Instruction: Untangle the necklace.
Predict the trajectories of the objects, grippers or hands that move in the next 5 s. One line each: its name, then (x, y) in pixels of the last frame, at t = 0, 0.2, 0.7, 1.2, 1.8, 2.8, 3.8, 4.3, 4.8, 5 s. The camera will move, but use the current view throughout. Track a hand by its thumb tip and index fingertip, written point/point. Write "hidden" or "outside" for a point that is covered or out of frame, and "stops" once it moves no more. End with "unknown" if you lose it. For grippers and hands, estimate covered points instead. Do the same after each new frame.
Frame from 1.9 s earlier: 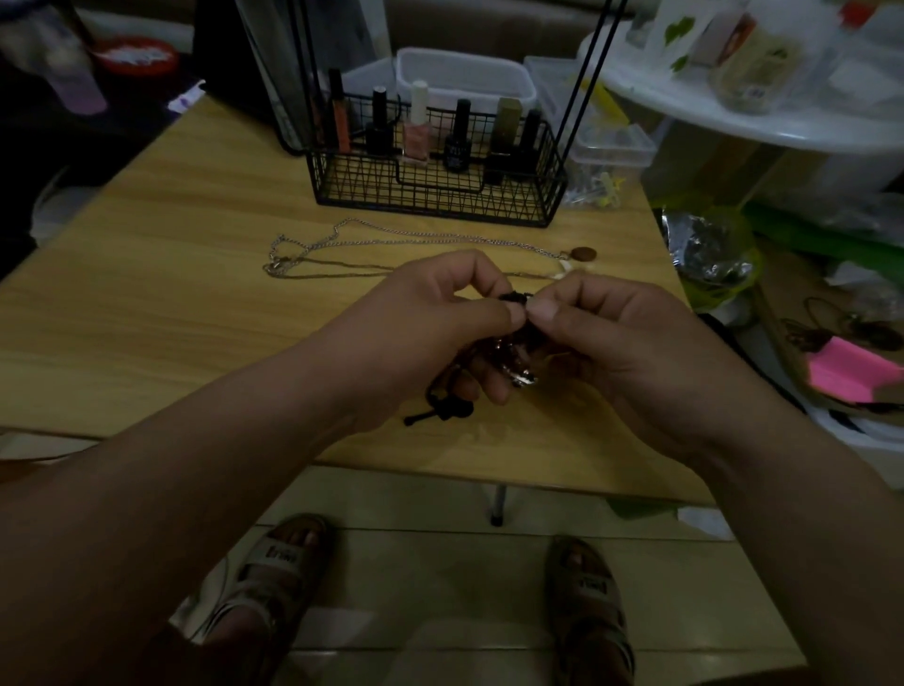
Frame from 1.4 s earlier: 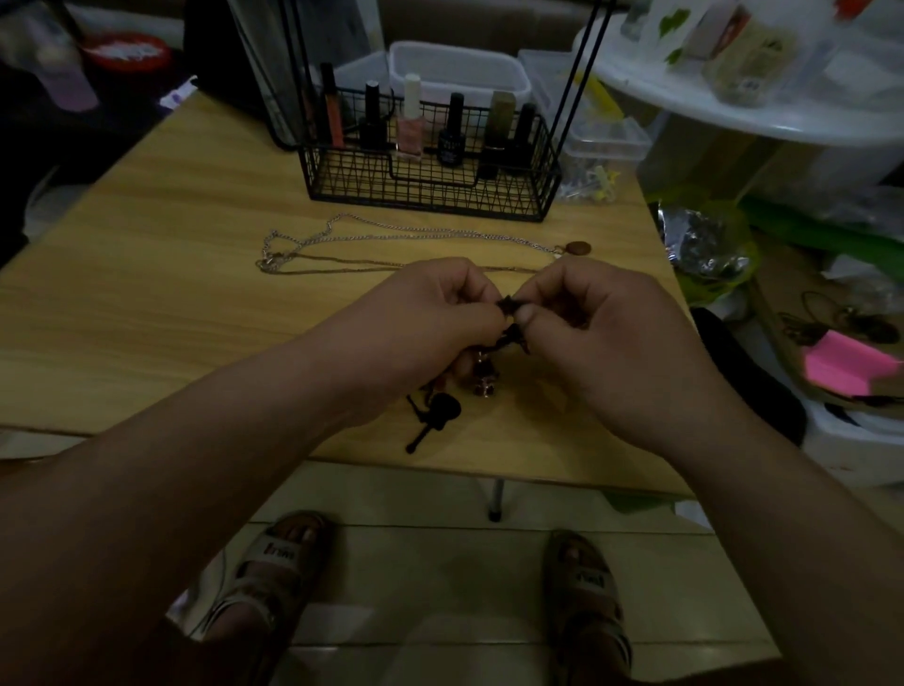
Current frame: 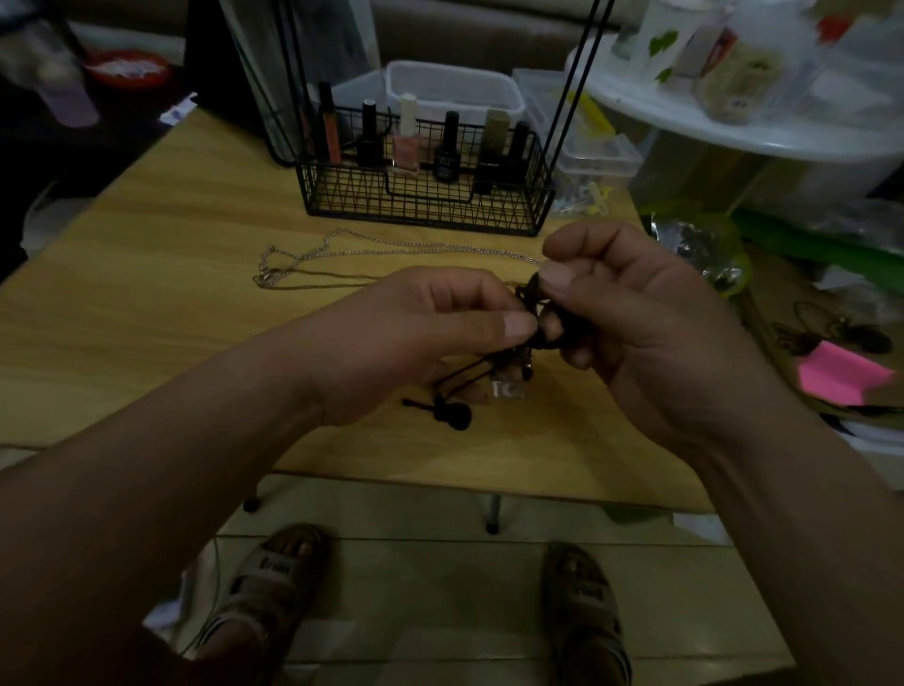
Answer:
dark cord necklace with black guitar pendant: (508, 354) (514, 354) (493, 333) (505, 317) (526, 298) (490, 314) (508, 317) (505, 324) stops
dark cord necklace with silver camera pendant: (525, 354) (524, 363) (497, 333) (517, 317) (524, 317) (486, 331) (513, 327) (513, 321) (500, 313) (493, 316)
left hand: (516, 329)/(518, 337) (529, 335)/(511, 339) (501, 301)/(490, 309) (469, 322)/(500, 295) (517, 316)/(509, 351) (485, 300)/(479, 314) (495, 326)/(492, 315) (497, 305)/(501, 308) (478, 291)/(480, 319) (468, 300)/(471, 306)
right hand: (546, 283)/(544, 256) (541, 291)/(539, 260) (528, 332)/(526, 282) (544, 296)/(544, 263) (557, 289)/(552, 253) (496, 313)/(483, 311) (521, 303)/(512, 317) (522, 306)/(496, 305) (519, 305)/(511, 318) (516, 316)/(507, 321)

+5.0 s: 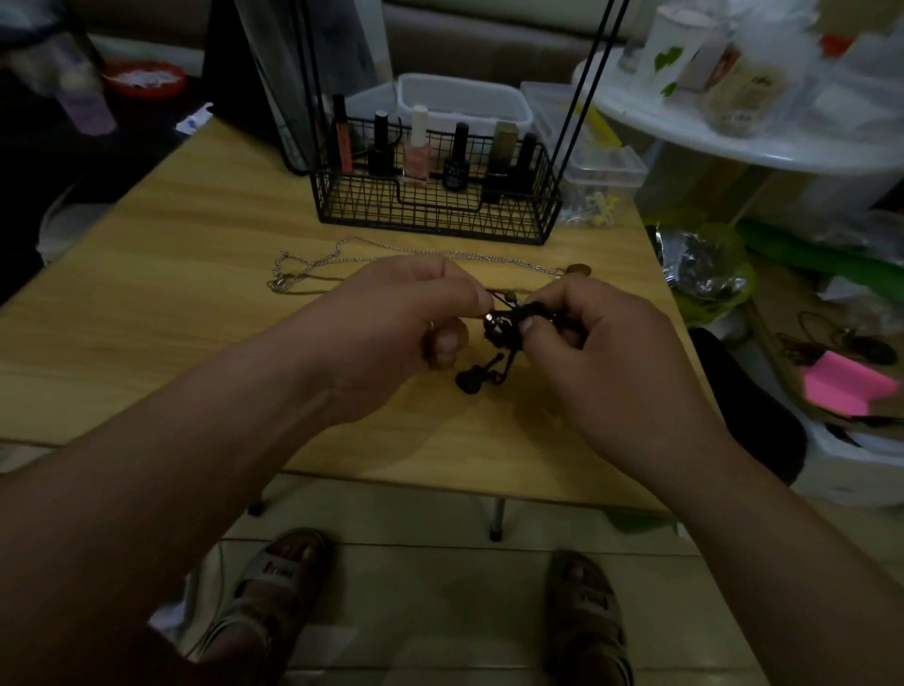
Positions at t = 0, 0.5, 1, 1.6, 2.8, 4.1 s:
dark cord necklace with black guitar pendant: (517, 334) (508, 325) (521, 310) (542, 332) (483, 296) (511, 322)
dark cord necklace with silver camera pendant: (503, 322) (491, 301) (471, 292) (531, 368) (603, 375) (565, 365)
left hand: (478, 306)/(482, 312) (465, 274)/(469, 274) (437, 285)/(458, 269) (513, 319)/(545, 311) (467, 307)/(474, 322) (492, 321)/(487, 333)
right hand: (526, 323)/(517, 327) (529, 308)/(521, 309) (566, 286)/(551, 274) (551, 259)/(547, 234) (568, 288)/(576, 313) (555, 279)/(543, 311)

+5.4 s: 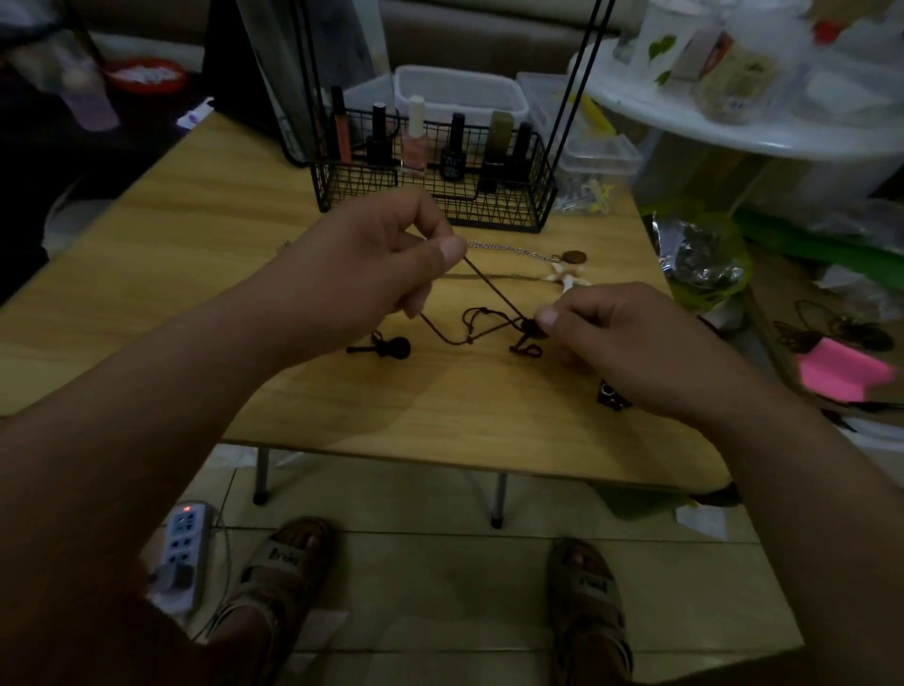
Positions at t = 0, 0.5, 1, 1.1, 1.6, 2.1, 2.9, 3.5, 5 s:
dark cord necklace with black guitar pendant: (466, 318) (447, 272) (449, 336) (448, 351) (510, 326) (501, 316) (509, 320) stops
dark cord necklace with silver camera pendant: (537, 335) (561, 332) (581, 363) (584, 366) (560, 356) (539, 347) (526, 331) (523, 327) (527, 317)
left hand: (454, 244)/(446, 264) (420, 247)/(403, 261) (407, 335)/(388, 328) (408, 347)/(393, 337) (516, 341)/(515, 344) (507, 329)/(498, 331) (508, 328)/(508, 315) (504, 308)/(500, 310) (501, 324)/(510, 323)
right hand: (539, 309)/(546, 350) (563, 301)/(545, 320) (561, 318)/(553, 326) (553, 324)/(547, 332) (533, 312)/(532, 323) (534, 293)/(538, 327) (525, 324)/(523, 338) (522, 312)/(514, 331) (534, 306)/(507, 325)

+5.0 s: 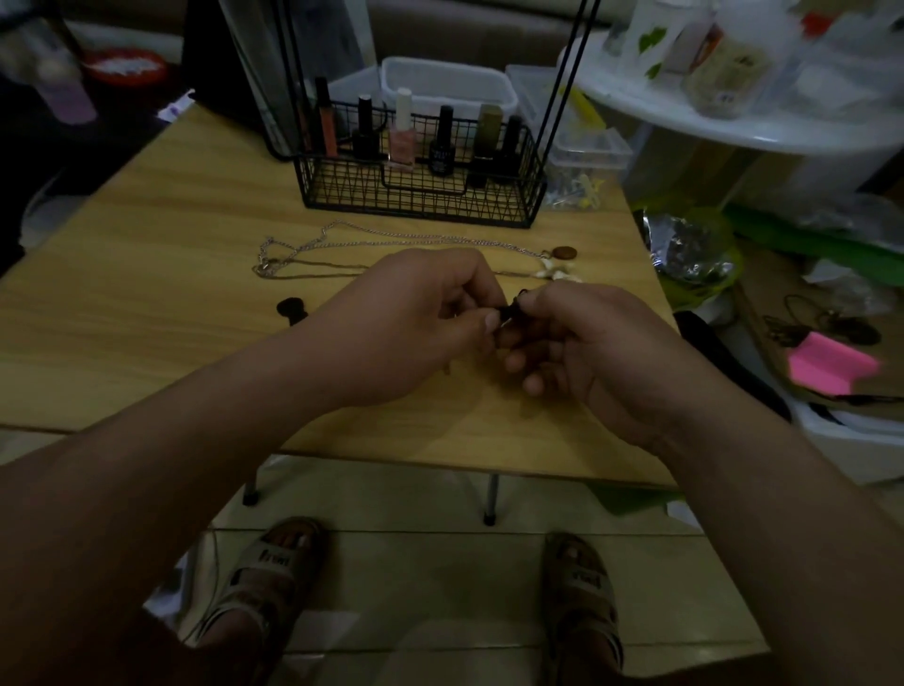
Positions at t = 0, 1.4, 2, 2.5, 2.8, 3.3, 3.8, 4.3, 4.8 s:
dark cord necklace with black guitar pendant: (503, 313) (510, 311) (478, 282) (502, 285) (449, 258) (396, 255) (336, 296) (392, 220) (417, 293)
dark cord necklace with silver camera pendant: (516, 314) (522, 294) (513, 283) (542, 282) (532, 304) (483, 349) (504, 333) stops
left hand: (489, 321)/(498, 320) (493, 318)/(486, 306) (456, 265)/(461, 251) (480, 288)/(435, 327) (427, 226)/(404, 273) (400, 176)/(347, 206) (379, 157)/(388, 202) (360, 209)/(374, 236) (381, 270)/(393, 286)
right hand: (522, 303)/(496, 322) (529, 281)/(524, 271) (519, 276)/(514, 267) (556, 253)/(549, 250) (545, 278)/(532, 294) (505, 316)/(513, 347) (455, 279)/(428, 300) (519, 270)/(486, 267) (527, 317)/(483, 267)

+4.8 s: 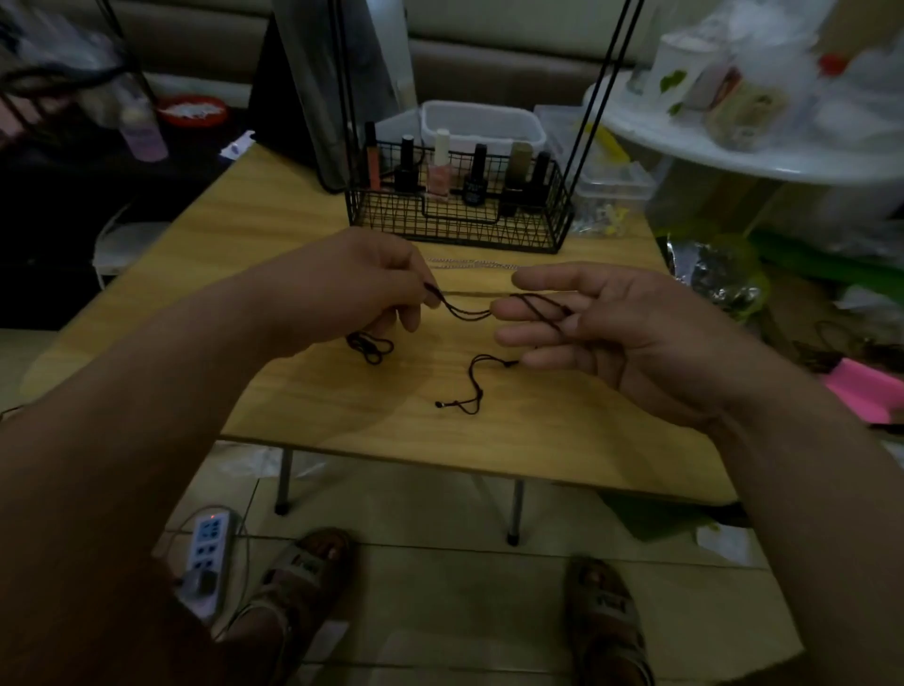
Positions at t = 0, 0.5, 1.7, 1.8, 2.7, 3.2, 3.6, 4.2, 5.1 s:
dark cord necklace with black guitar pendant: (459, 311) (474, 276) (471, 278) (465, 281) (439, 314) (468, 325) (452, 322) stops
dark cord necklace with silver camera pendant: (487, 362) (487, 362) (487, 362) (487, 362) (487, 362) (487, 362) (562, 382) (521, 400) (490, 259)
left hand: (425, 291)/(435, 305) (390, 259)/(407, 286) (408, 309)/(431, 314) (389, 307)/(407, 317) (302, 297)/(313, 292) (314, 299)/(320, 281) (473, 397)/(465, 392) (402, 340)/(418, 342) (447, 247)/(471, 237)
right hand: (558, 334)/(518, 289) (679, 247)/(664, 212) (549, 256)/(520, 259) (559, 257)/(528, 259) (643, 275)/(633, 271) (646, 313)/(646, 297) (597, 367)/(605, 366) (591, 352)/(584, 327) (499, 292)/(485, 298)

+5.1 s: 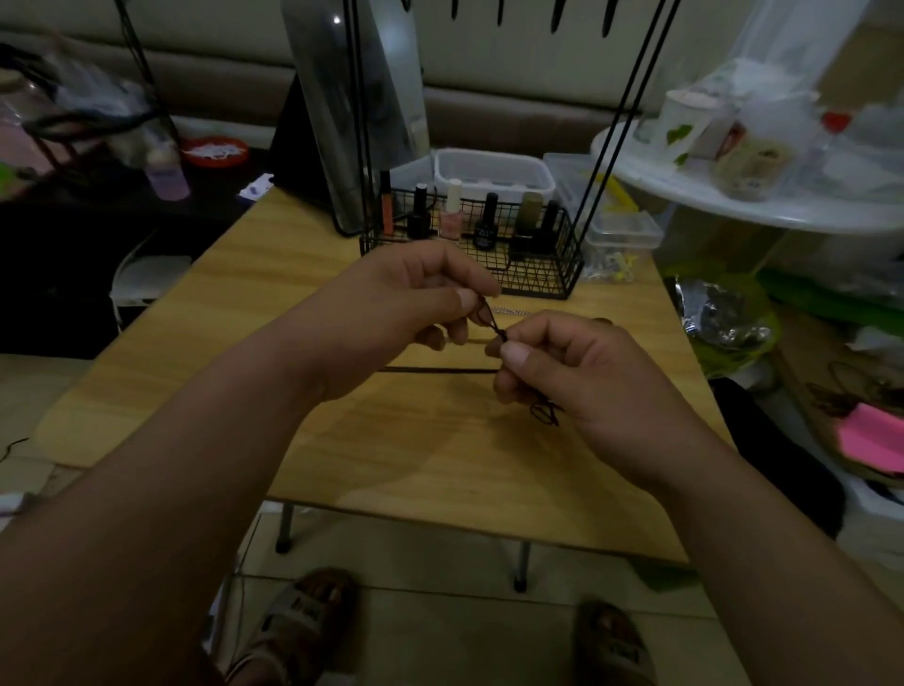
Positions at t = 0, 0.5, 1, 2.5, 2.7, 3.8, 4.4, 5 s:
dark cord necklace with silver camera pendant: (508, 347) (533, 361) (531, 391) (542, 396) (537, 402) (526, 402) (528, 419) (526, 407)
left hand: (460, 303)/(483, 294) (500, 333)/(510, 301) (510, 357)/(507, 370) (516, 360)/(514, 367) (517, 360)/(520, 365) (508, 378)/(507, 385) (516, 393)/(511, 397) (519, 364)/(516, 376)
right hand: (511, 351)/(497, 356) (530, 337)/(518, 343) (522, 361)/(518, 352) (542, 349)/(541, 355) (532, 360)/(533, 363) (524, 379)/(524, 382) (529, 391)/(527, 390) (535, 370)/(528, 373)

